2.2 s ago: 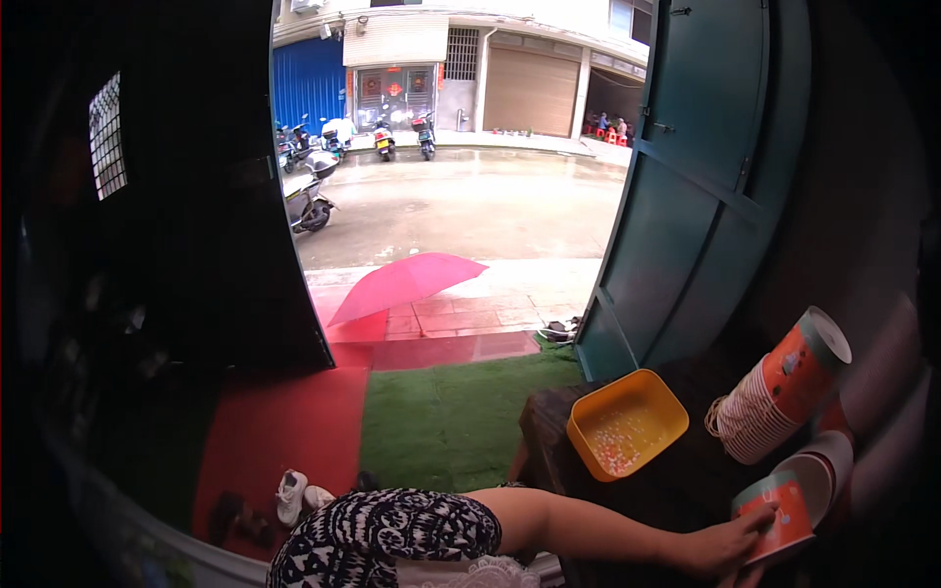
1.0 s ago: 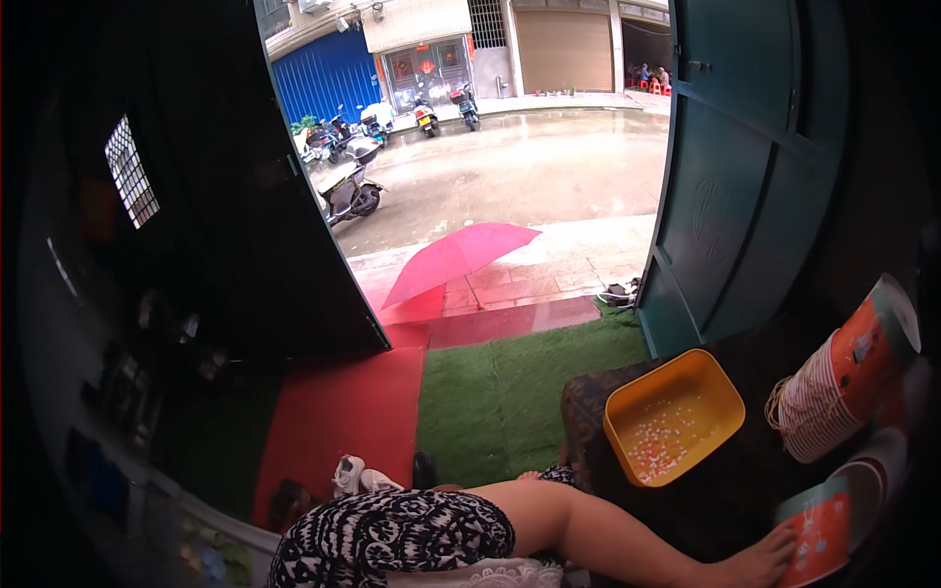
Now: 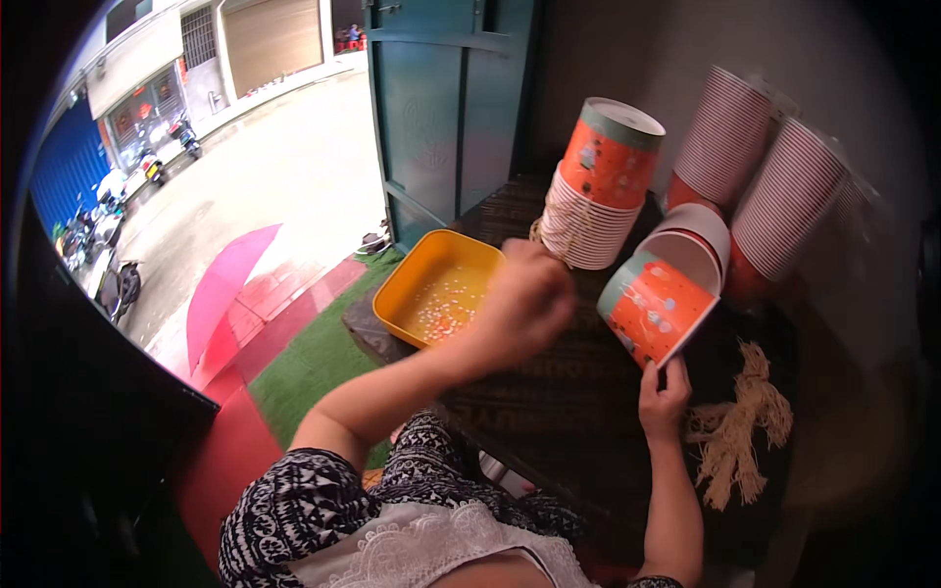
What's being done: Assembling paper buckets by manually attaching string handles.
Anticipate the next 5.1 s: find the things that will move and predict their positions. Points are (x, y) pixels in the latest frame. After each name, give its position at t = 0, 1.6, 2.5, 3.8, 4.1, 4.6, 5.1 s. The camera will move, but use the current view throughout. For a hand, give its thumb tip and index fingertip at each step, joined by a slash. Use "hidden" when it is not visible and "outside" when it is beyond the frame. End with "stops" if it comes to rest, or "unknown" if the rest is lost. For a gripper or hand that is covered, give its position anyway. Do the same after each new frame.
orange paper bucket: (656, 309) (617, 305) (632, 307) stops
bundle of beige strings: (740, 422) (740, 422) (740, 427) (727, 453) (706, 451) (738, 417) (767, 405)
left hand: (566, 299)/(562, 293) (545, 289)/(546, 264) (658, 293)/(644, 253) (659, 286)/(637, 254) (660, 290)/(642, 254) (655, 294)/(645, 250) (652, 291)/(640, 248)
right hand: (656, 364)/(657, 353) (632, 365)/(640, 365) (747, 416)/(747, 416) (623, 430)/(624, 429) (644, 400)/(646, 400) (731, 419)/(734, 410) (580, 485)/(582, 482)

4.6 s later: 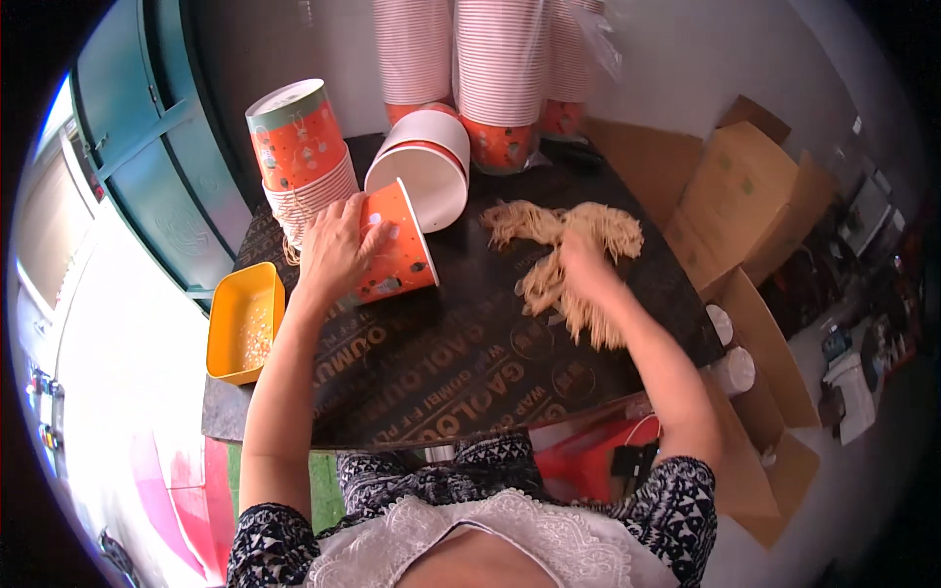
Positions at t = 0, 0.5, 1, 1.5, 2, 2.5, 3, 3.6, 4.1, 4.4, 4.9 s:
orange paper bucket: (385, 247) (383, 246) (383, 250) (387, 252) (374, 293) stops
bundle of beige strings: (573, 257) (592, 227) stops
single beige string: hidden (535, 323) (510, 364) (501, 333) (527, 322) (499, 350) (491, 364) (506, 343) (503, 344) (501, 346) (504, 338)
left hand: (387, 225)/(359, 196) (383, 225)/(355, 198) (388, 230)/(355, 202) (366, 266)/(335, 243) (367, 355)/(363, 356) (398, 359)/(408, 371) (396, 380)/(392, 387) (381, 374)/(376, 365) (377, 366)/(374, 364) (363, 290)/(370, 277) (393, 333)/(398, 311)
right hand: (572, 262)/(570, 252) (459, 426)/(460, 423) (442, 300)/(447, 301) (440, 259)/(446, 257) (441, 337)/(448, 335) (422, 371)/(425, 368) (417, 385)/(424, 387) (426, 336)/(442, 350) (421, 329)/(435, 341) (421, 324)/(433, 336) (431, 345)/(438, 350)

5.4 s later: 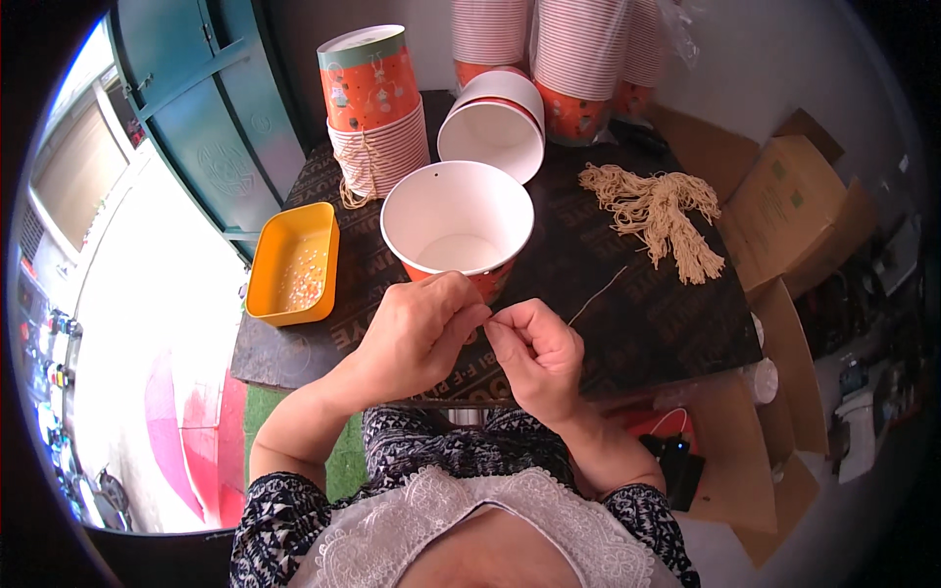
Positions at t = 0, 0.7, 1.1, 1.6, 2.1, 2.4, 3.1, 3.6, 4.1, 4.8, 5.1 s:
orange paper bucket: (457, 229) (457, 229) (457, 229) (457, 229) (459, 226) (456, 227) (432, 209) (438, 209) (449, 209) (461, 209) (462, 207)
single beige string: (573, 318) (578, 310) (577, 311) (571, 319) (569, 325) (569, 327) (541, 330) (593, 298) (551, 323) stops
left hand: (481, 319)/(471, 316) (408, 273)/(389, 305) (405, 280)/(390, 311) (447, 219)/(449, 203) (487, 263)/(483, 269) (481, 278)/(472, 278) (470, 252)/(472, 252) (475, 254)/(472, 254) (481, 251)/(479, 257) (486, 253)/(481, 260) (492, 262)/(486, 269)
right hand: (489, 326)/(495, 328) (498, 299)/(509, 310) (494, 293)/(508, 306) (492, 276)/(502, 291) (492, 273)/(499, 283) (492, 281)/(496, 292) (489, 245)/(499, 246) (496, 249)/(491, 243) (500, 248)/(495, 243) (497, 260)/(496, 258) (494, 254)/(496, 253)

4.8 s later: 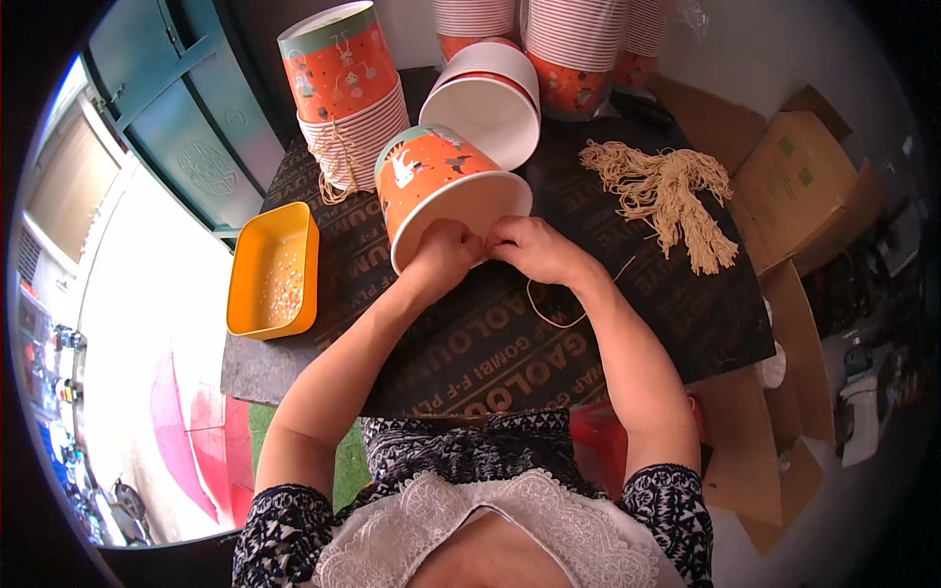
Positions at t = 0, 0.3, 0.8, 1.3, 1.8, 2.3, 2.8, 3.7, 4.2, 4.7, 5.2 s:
single beige string: (551, 322) (551, 320) (532, 317) (512, 313) (511, 315) (507, 313) stops
left hand: (480, 244)/(475, 251) (486, 254)/(480, 262) (477, 252)/(481, 251) (478, 250)/(476, 255) (473, 255)/(471, 253) (475, 249)/(469, 251) (472, 248)/(467, 251) (473, 248)/(475, 229) (467, 250)/(460, 240) stops
right hand: (491, 252)/(490, 249) (487, 245)/(490, 244) (468, 269)/(457, 265) (504, 226)/(499, 226) (491, 237)/(482, 223) (487, 239)/(489, 231) (481, 247)/(483, 243) (488, 236)/(481, 235) (490, 234)/(475, 226) (485, 245)/(474, 239) (483, 252)/(486, 246)

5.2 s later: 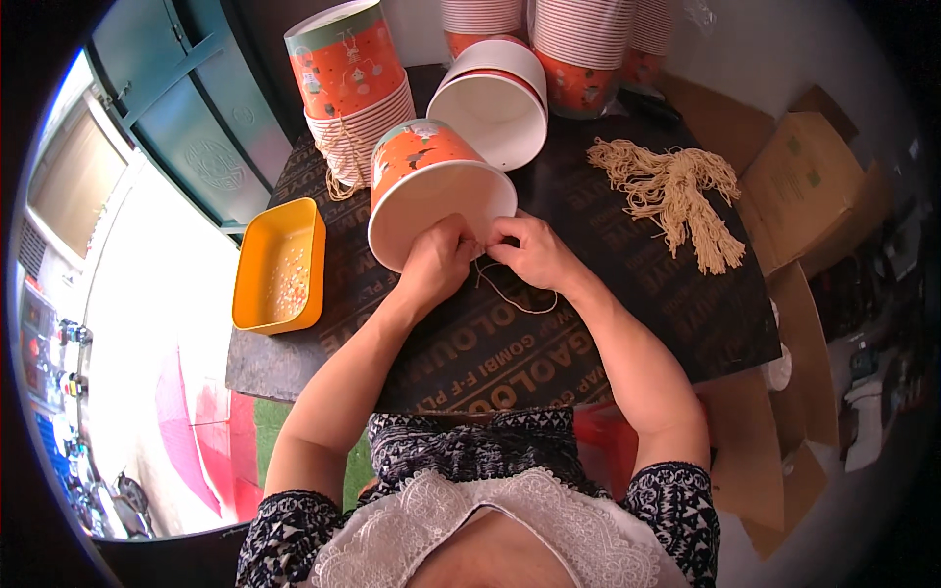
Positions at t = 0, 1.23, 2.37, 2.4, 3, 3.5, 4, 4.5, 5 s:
orange paper bucket: (438, 193) (429, 194) (416, 191) (417, 191) (425, 191) stops
single beige string: (515, 304) (513, 296) (500, 220) (501, 219) (521, 207) (496, 253) (522, 209) (527, 230) (526, 233)
left hand: (471, 243)/(468, 242) (478, 235)/(473, 248) (463, 215)/(462, 238) (464, 215)/(462, 237) (470, 217)/(470, 239) (473, 217)/(473, 234) (477, 224)/(483, 237) stops
right hand: (491, 250)/(493, 244) (500, 250)/(487, 246) (508, 221)/(520, 225) (505, 225)/(514, 228) (495, 243)/(490, 240) (503, 218)/(502, 212) (491, 241)/(493, 228) (551, 216)/(552, 207) (557, 199)/(549, 201)

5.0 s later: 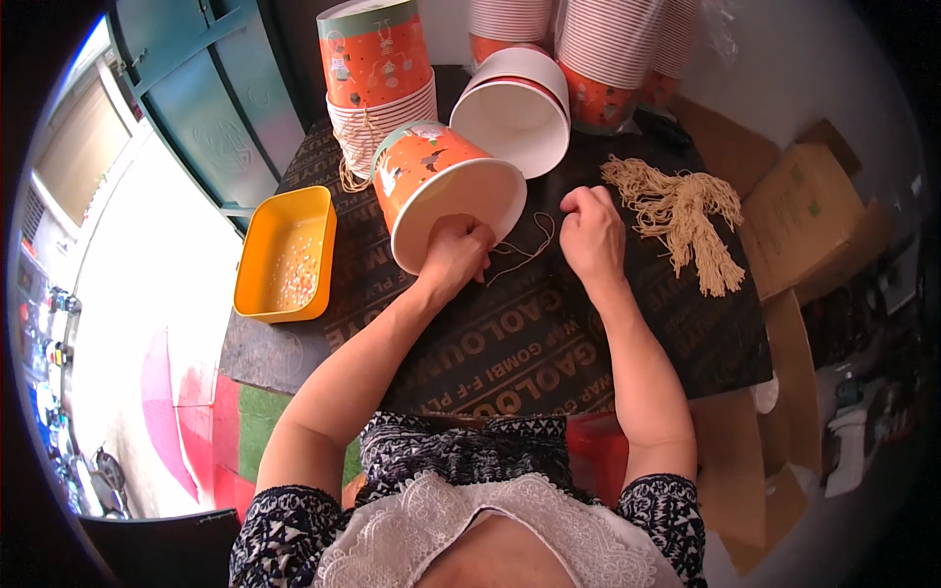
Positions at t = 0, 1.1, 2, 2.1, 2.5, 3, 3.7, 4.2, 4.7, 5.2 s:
single beige string: (538, 243) (536, 220) stops
left hand: (489, 232)/(491, 246) (489, 239)/(489, 242) (484, 240)/(487, 227) (485, 240)/(488, 228) (486, 240)/(491, 230) (491, 241)/(494, 239) (485, 234)/(491, 235) (478, 235)/(490, 235) (471, 235)/(485, 234) (483, 247)/(481, 246)
right hand: (571, 212)/(563, 213) (507, 243)/(505, 241) (501, 236)/(504, 234) (500, 237)/(505, 234) (499, 238)/(505, 235) (503, 235)/(505, 232) (495, 248)/(498, 239) (493, 239)/(497, 235) stops

